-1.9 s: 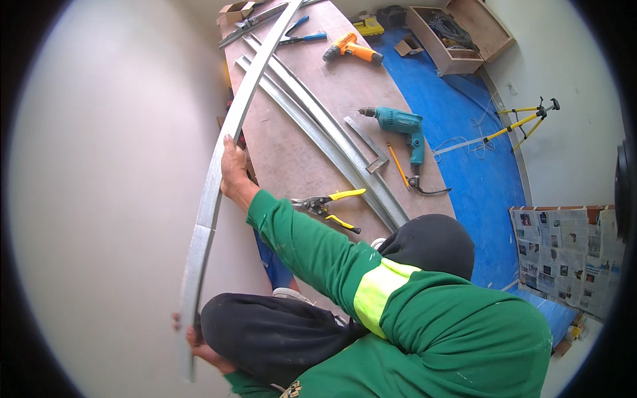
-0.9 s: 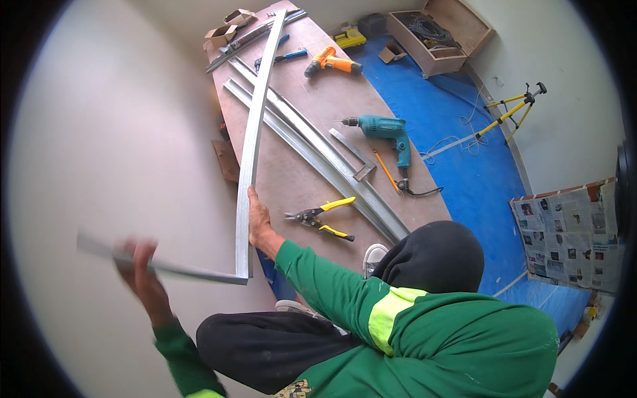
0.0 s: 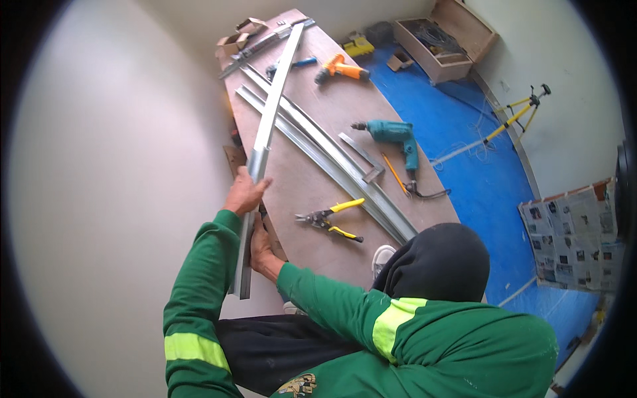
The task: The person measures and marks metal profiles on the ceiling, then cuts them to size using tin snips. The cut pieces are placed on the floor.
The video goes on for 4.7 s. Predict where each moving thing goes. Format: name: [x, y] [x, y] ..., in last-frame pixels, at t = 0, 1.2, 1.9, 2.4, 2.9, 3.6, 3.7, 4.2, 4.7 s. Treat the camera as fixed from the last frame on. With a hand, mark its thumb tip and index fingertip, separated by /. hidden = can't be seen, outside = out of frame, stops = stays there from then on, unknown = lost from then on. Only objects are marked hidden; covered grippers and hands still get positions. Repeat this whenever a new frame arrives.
long silver metal profile: [264, 137] [278, 144] [266, 174] [264, 176] [276, 171] [277, 155] stops
short silver metal profile piece: [247, 221] [254, 223] [186, 321] [219, 234] [183, 286] [211, 236] [206, 237] [218, 237] [239, 241]
yellow and black tin snips: [329, 219] [329, 219] [329, 219] [329, 219] [329, 219] [328, 220] [325, 213] [301, 200] [296, 205]
left hand: [267, 178]/[242, 171] [265, 201]/[249, 182] [157, 317]/[154, 301] [217, 200]/[208, 199] [145, 279]/[147, 262] [165, 229]/[174, 212] [166, 226]/[177, 209] [209, 200]/[211, 196] [248, 203]/[242, 189]
right hand: [256, 209]/[240, 213] [267, 211]/[259, 216] [251, 224]/[251, 235] [259, 216]/[253, 227] [271, 197]/[283, 199] [351, 227]/[344, 206] [346, 215]/[348, 201] [325, 206]/[321, 201] [332, 225]/[325, 212]

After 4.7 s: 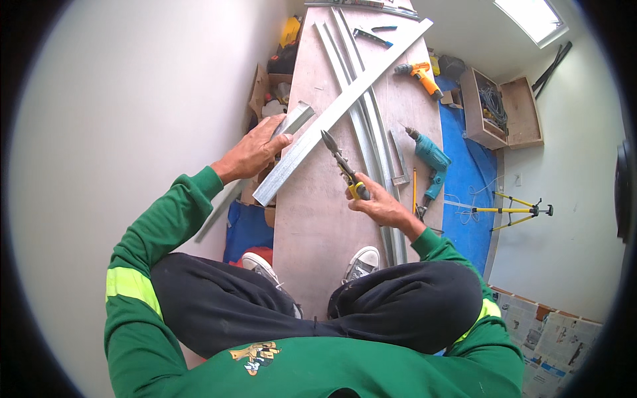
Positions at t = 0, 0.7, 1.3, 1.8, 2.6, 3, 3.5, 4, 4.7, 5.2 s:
short silver metal profile piece: [249, 167] [285, 152] [292, 149] [296, 137] [246, 136] [262, 130] [272, 128] [280, 128] [292, 131] [259, 130]
yellow and black tin snips: [346, 169] [338, 174] [343, 171] [343, 170] [366, 210] [360, 212] [359, 212] [358, 215] [358, 221] [383, 211]
left hand: [290, 134]/[283, 115] [315, 137]/[301, 137] [328, 135]/[307, 134] [328, 136]/[316, 130] [289, 156]/[306, 141] [302, 159]/[320, 152] [306, 160]/[328, 159] [308, 164]/[332, 163] [315, 168]/[340, 169] [314, 157]/[328, 140]
right hand: [351, 205]/[348, 188] [342, 210]/[344, 173] [345, 204]/[346, 168] [346, 200]/[346, 179] [381, 241]/[372, 213] [391, 243]/[378, 223] [390, 243]/[377, 218] [386, 244]/[376, 225] [390, 245]/[381, 229] [379, 239]/[385, 221]

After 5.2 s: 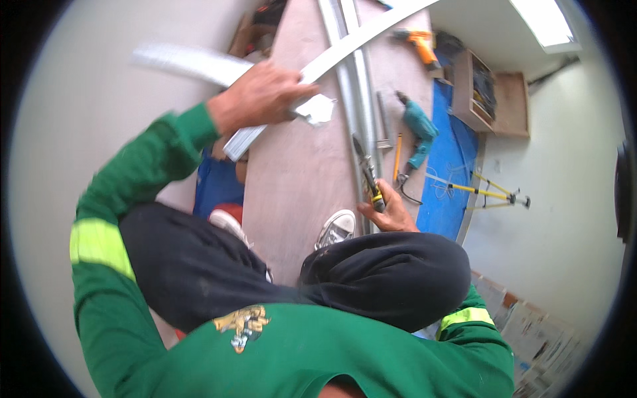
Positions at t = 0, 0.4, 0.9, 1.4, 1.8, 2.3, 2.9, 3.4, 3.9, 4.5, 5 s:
short silver metal profile piece: [237, 76] [246, 86] [287, 85] [323, 92] [329, 73] [289, 48] [307, 65] [310, 74] [326, 98] outside outside
yellow and black tin snips: [368, 175] [344, 105] [388, 109] [378, 120] [378, 122] [337, 132] [301, 170] [300, 171] [304, 188] [310, 136] [324, 121]
left hand: [295, 109]/[314, 92] [304, 131]/[319, 116] [301, 125]/[335, 119] [322, 130]/[358, 128] [315, 107]/[335, 52] [314, 46]/[301, 54] [319, 82]/[314, 77] [328, 88]/[323, 88] [330, 128]/[329, 105] outside outside
right hand: [358, 205]/[366, 186] [337, 141]/[349, 119] [359, 136]/[365, 122] [366, 141]/[338, 123] [350, 149]/[337, 122] [327, 176]/[325, 139] [322, 204]/[307, 163] [322, 201]/[308, 164] [323, 212]/[318, 196] [311, 183]/[313, 150] [313, 161]/[318, 133]

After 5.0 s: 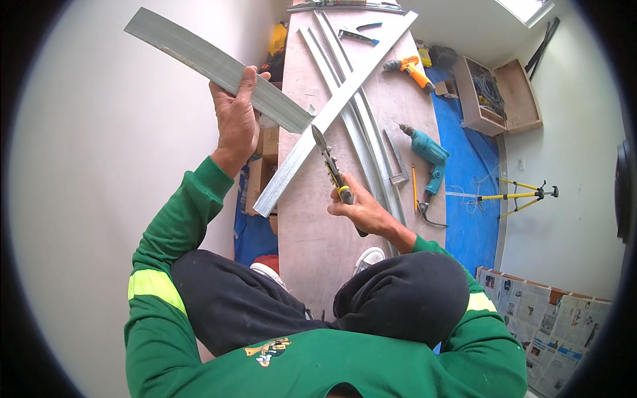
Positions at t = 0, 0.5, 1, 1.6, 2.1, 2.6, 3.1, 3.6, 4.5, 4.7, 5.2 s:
short silver metal profile piece: [223, 70] [236, 75] [241, 76] [260, 90] [264, 100] [267, 96] [297, 103] [287, 112] [265, 115] [267, 123] [238, 100]
yellow and black tin snips: [334, 172] [336, 172] [335, 174] [335, 183] [341, 203] [350, 221] stops
left hand: [253, 70]/[238, 67] [263, 76]/[249, 73] [267, 80]/[254, 76] [277, 86]/[264, 81] [270, 89]/[270, 90] [283, 99]/[281, 95] [322, 130]/[310, 119] [314, 140]/[304, 126] [289, 129]/[277, 113] [283, 129]/[275, 117] [260, 102]/[251, 91]
right hand: [331, 209]/[333, 182] [330, 206]/[335, 191] [330, 209]/[333, 190] [333, 214]/[336, 200] [337, 232]/[339, 224] [343, 222]/[357, 196] [335, 173]/[339, 190] [334, 195]/[345, 198] [453, 152]/[455, 142] [424, 181]/[438, 158] [355, 243]/[347, 218]

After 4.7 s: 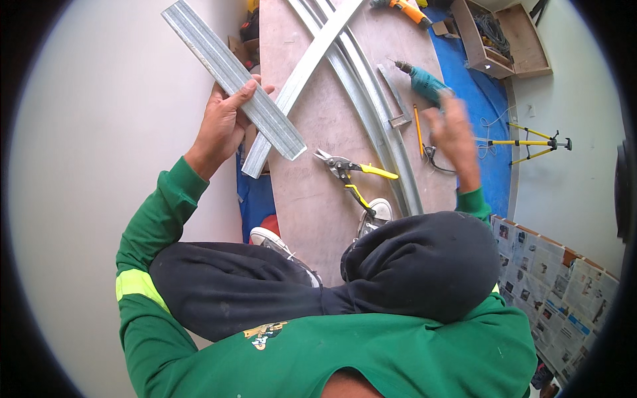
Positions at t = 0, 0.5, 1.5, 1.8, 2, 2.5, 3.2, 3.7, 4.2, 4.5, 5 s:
short silver metal profile piece: [235, 79] [198, 62] [255, 33] [256, 35] [261, 45] [268, 55] [237, 36] [251, 42] [266, 53] [280, 65] [258, 69]
yellow and black tin snips: [349, 171] [350, 173] [360, 153] [356, 150] [360, 151] [358, 154] [382, 161] [366, 158] [369, 156] [370, 160] [376, 178]
left hand: [252, 81]/[246, 71] [220, 58]/[213, 50] [267, 20]/[267, 27] [265, 21]/[270, 29] [257, 26]/[268, 30] [258, 32]/[270, 36] [223, 35]/[247, 25] [239, 38]/[262, 31] [244, 45]/[271, 37] [253, 50]/[279, 46] [244, 23]/[240, 34]
right hand: [428, 123]/[443, 97] [357, 196]/[346, 169] [368, 185]/[358, 169] [364, 185]/[352, 167] [367, 190]/[351, 166] [365, 191]/[348, 164] [374, 178]/[366, 159] [366, 186]/[355, 162] [365, 188]/[354, 166] [365, 189]/[356, 169] [384, 207]/[378, 187]

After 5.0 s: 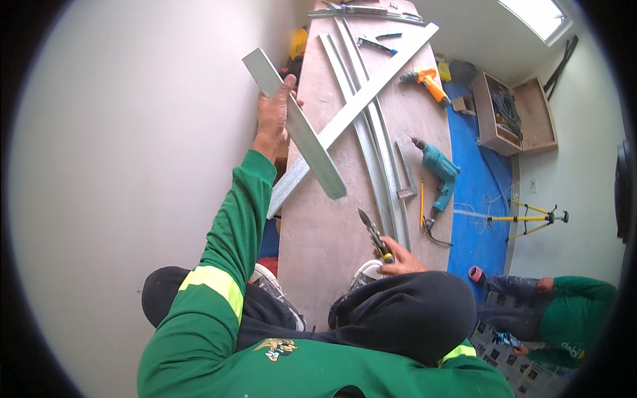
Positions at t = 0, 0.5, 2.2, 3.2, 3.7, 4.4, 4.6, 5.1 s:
short silver metal profile piece: [295, 121] [296, 120] [336, 169] [262, 149] [284, 150] [300, 162] [309, 148] [371, 174]
yellow and black tin snips: [377, 239] [383, 260] [386, 204] [376, 226] [365, 231] [356, 255] [363, 265] [396, 163]
left hand: [294, 77]/[286, 84] [317, 92]/[312, 79] [380, 181]/[366, 160] [299, 176]/[325, 164] [309, 179]/[338, 181] [326, 191]/[349, 195] [331, 181]/[353, 184] [349, 240]/[365, 251]
right hand: [379, 267]/[376, 249] [386, 278]/[381, 262] [379, 233]/[384, 215] [390, 264]/[385, 228] [382, 267]/[375, 234] [375, 277]/[374, 263] [380, 285]/[378, 271] [378, 180]/[373, 170]

